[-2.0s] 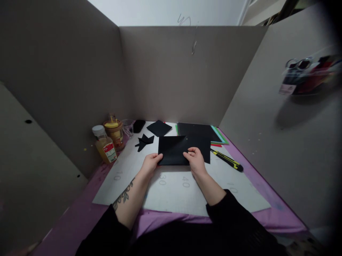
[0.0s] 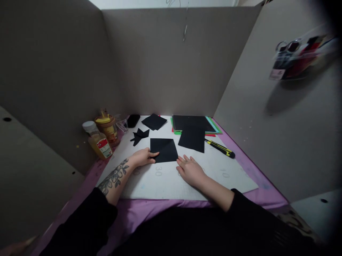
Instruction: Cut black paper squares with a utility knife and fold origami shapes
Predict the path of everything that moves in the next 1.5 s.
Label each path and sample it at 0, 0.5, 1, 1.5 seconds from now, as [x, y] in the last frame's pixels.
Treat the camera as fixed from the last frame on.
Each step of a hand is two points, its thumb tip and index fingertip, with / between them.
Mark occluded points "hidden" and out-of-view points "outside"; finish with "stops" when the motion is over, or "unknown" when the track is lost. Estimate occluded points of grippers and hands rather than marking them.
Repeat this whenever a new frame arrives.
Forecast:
left hand: [155, 161]/[158, 153] [152, 161]/[153, 151] [175, 162]/[174, 150] [158, 150]/[156, 142]
right hand: [179, 167]/[177, 161] [148, 167]/[153, 152] [173, 157]/[173, 148] [162, 157]/[159, 148]

